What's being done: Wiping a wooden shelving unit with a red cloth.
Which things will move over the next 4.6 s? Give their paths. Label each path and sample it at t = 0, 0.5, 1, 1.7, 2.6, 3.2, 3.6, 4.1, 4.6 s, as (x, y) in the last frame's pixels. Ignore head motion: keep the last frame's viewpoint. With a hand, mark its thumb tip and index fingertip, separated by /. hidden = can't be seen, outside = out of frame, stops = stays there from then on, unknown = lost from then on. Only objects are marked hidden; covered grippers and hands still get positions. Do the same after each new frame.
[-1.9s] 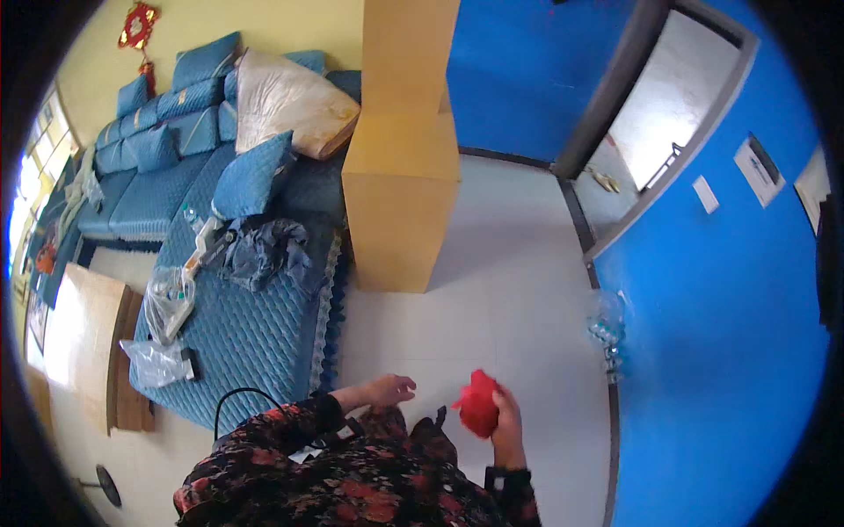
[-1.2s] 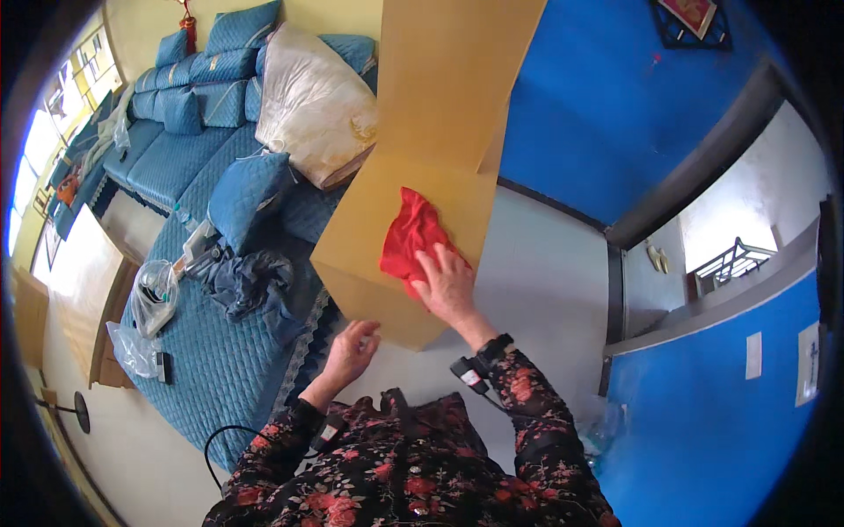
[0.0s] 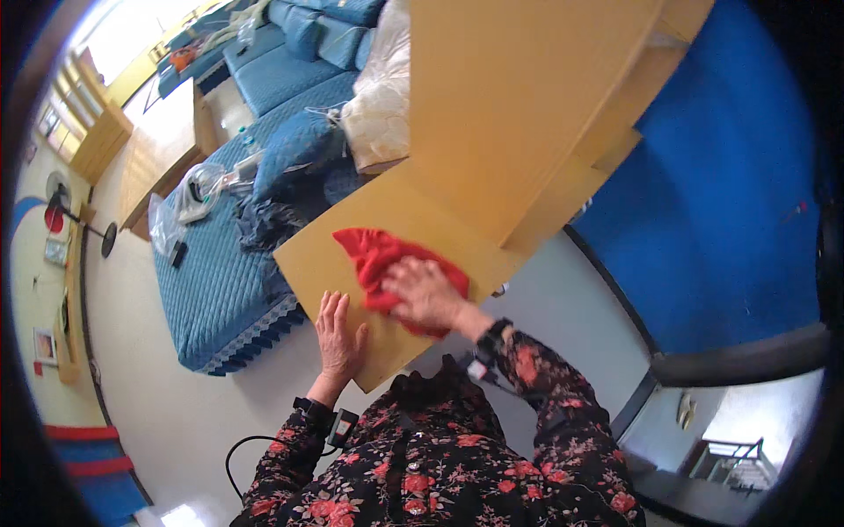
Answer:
red cloth: (400, 273) (338, 258) (413, 193) (369, 302) (393, 211) (449, 239) (359, 337) (394, 222) (409, 180)
left hand: (365, 328)/(344, 298) (359, 355)/(325, 343) (363, 354)/(330, 340) (369, 356)/(340, 345) unknown
right hand: (395, 310)/(389, 281) (347, 295)/(335, 272) (390, 203)/(401, 180) (374, 326)/(355, 305) (384, 226)/(380, 205) (437, 251)/(431, 229) (374, 360)/(353, 342) (383, 245)/(381, 223) (391, 180)/(395, 159)

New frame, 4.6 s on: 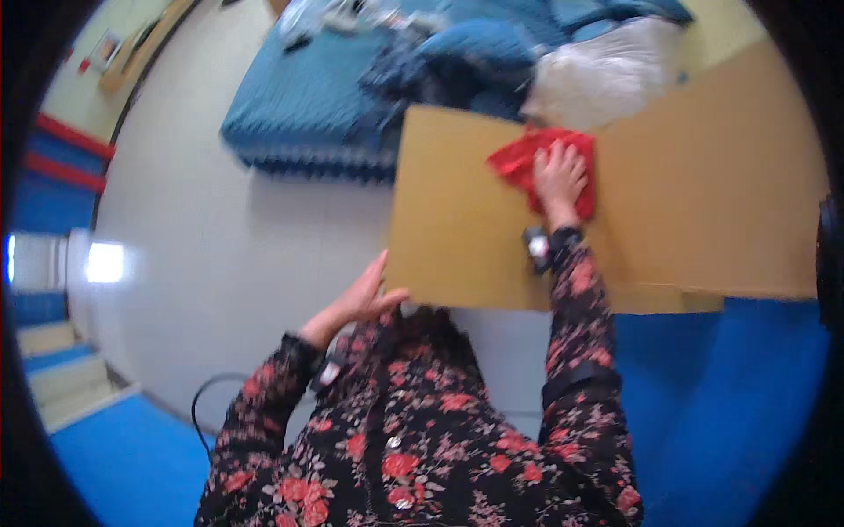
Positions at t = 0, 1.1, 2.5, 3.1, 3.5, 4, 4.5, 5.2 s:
red cloth: (547, 169) (436, 184) (484, 131) (514, 118) (542, 157) (487, 215) (468, 192) (413, 241)
left hand: (405, 294)/(394, 247) (344, 352)/(342, 347) (343, 359)/(343, 362) (345, 340)/(361, 352) (355, 346)/(364, 351) (326, 336)/(329, 338) (326, 335)/(328, 335) (386, 240)/(392, 230)
right hand: (534, 154)/(552, 142) (428, 201)/(426, 171) (480, 134)/(484, 104) (509, 123)/(511, 99) (526, 155)/(539, 137) (483, 232)/(482, 200) (456, 217)/(462, 187) (420, 226)/(411, 221)

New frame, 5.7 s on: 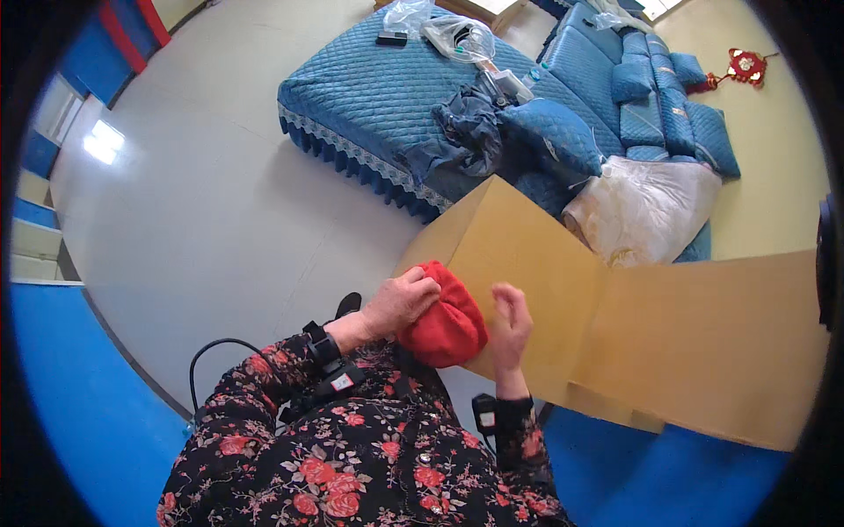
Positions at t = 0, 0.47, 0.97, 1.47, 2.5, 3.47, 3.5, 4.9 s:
red cloth: (444, 319) (473, 273) (468, 233) (450, 289) (570, 276) (540, 362) (538, 361) (543, 380)
left hand: (434, 298)/(437, 287) (464, 258)/(461, 248) (471, 220)/(474, 210) (437, 296)/(440, 280) (586, 304)/(593, 277) (533, 407)/(558, 384) (537, 399)/(562, 376) (548, 411)/(560, 381)
right hand: (499, 298)/(495, 290) (516, 354)/(519, 346) (516, 358)/(518, 349) (519, 364)/(522, 356) (513, 364)/(518, 357) (517, 448)/(518, 442) (516, 450)/(515, 444) (518, 463)/(518, 457)

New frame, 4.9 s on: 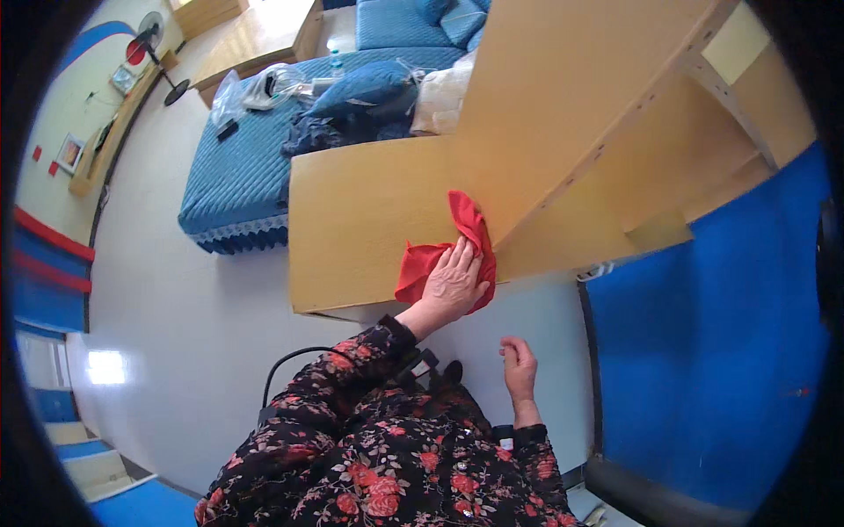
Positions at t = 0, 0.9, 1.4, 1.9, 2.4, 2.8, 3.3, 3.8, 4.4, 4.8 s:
red cloth: (451, 261) (436, 254) (427, 179) (413, 275) (382, 223) (328, 234) (408, 266) (372, 267) (430, 251) (399, 175)
left hand: (480, 283)/(470, 251) (475, 266)/(470, 239) (458, 181)/(449, 164) (433, 293)/(437, 260) (411, 227)/(393, 200) (354, 230)/(345, 206) (423, 288)/(422, 251) (398, 277)/(386, 240) (349, 280)/(332, 246) (347, 281)/(328, 249)
right hand: (505, 347)/(502, 342) (502, 370)/(497, 366) (514, 393)/(510, 388) (494, 366)/(490, 362) (475, 358)/(470, 355) (480, 359)/(476, 354) (490, 362)/(486, 358) (416, 295)/(412, 281) (442, 249)/(458, 228) (404, 163)/(423, 148)

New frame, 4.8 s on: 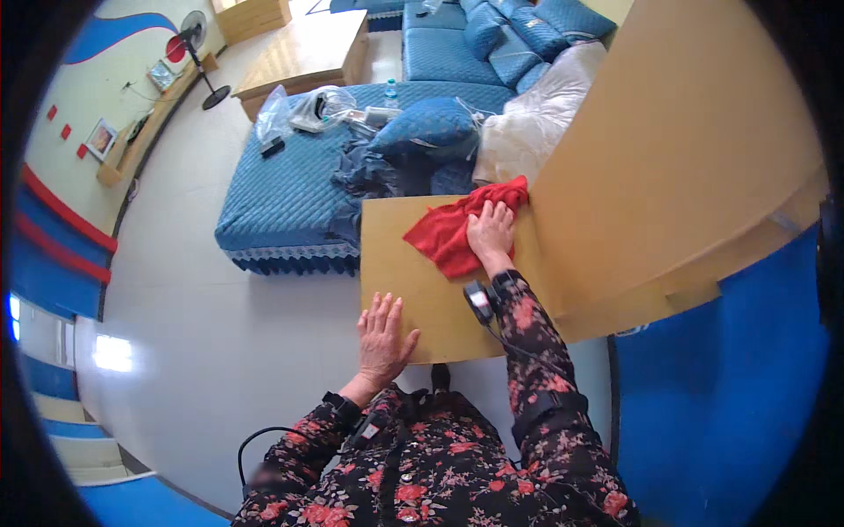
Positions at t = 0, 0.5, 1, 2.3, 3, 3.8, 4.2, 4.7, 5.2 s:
red cloth: (464, 228) (430, 290) (436, 308) (575, 291) (610, 264) (574, 290) (529, 368) (466, 330) (646, 109)
left hand: (415, 332)/(398, 300) (401, 326)/(381, 295) (404, 327)/(389, 297) (450, 333)/(449, 312) (458, 324)/(456, 300) (447, 316)/(438, 295) (511, 364)/(507, 367) (471, 318)/(475, 305) (674, 108)/(655, 78)
right hand: (471, 217)/(489, 203) (428, 277)/(432, 250) (439, 316)/(452, 288) (574, 287)/(584, 267) (591, 258)/(600, 252) (567, 301)/(574, 284) (544, 363)/(541, 342) (499, 364)/(493, 344) (576, 363)/(568, 355)

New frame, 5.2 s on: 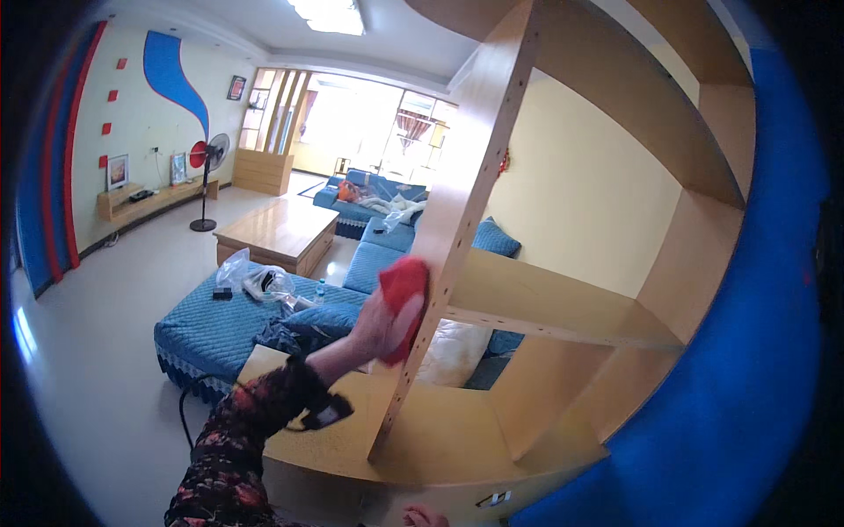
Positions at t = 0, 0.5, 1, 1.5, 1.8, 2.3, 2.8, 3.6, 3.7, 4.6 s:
red cloth: (402, 306) (370, 416) (413, 253) (407, 351) (388, 294) (444, 273) (394, 373) (407, 319) (381, 385) (362, 441)
left hand: (418, 302)/(417, 287) (375, 397)/(375, 391) (408, 265)/(418, 260) (412, 334)/(416, 329) (407, 288)/(420, 298) (467, 290)/(455, 242) (397, 332)/(404, 342) (413, 299)/(413, 298) (385, 362)/(389, 361) (370, 448)/(369, 445)
right hand: (410, 514)/(405, 509) (419, 508)/(417, 502) (404, 503)/(400, 495) (412, 523)/(409, 520) outside/(416, 523) (392, 480)/(400, 463) (407, 510)/(403, 503) (424, 519)/(419, 516) (415, 515)/(410, 513) (401, 526)/(396, 523)

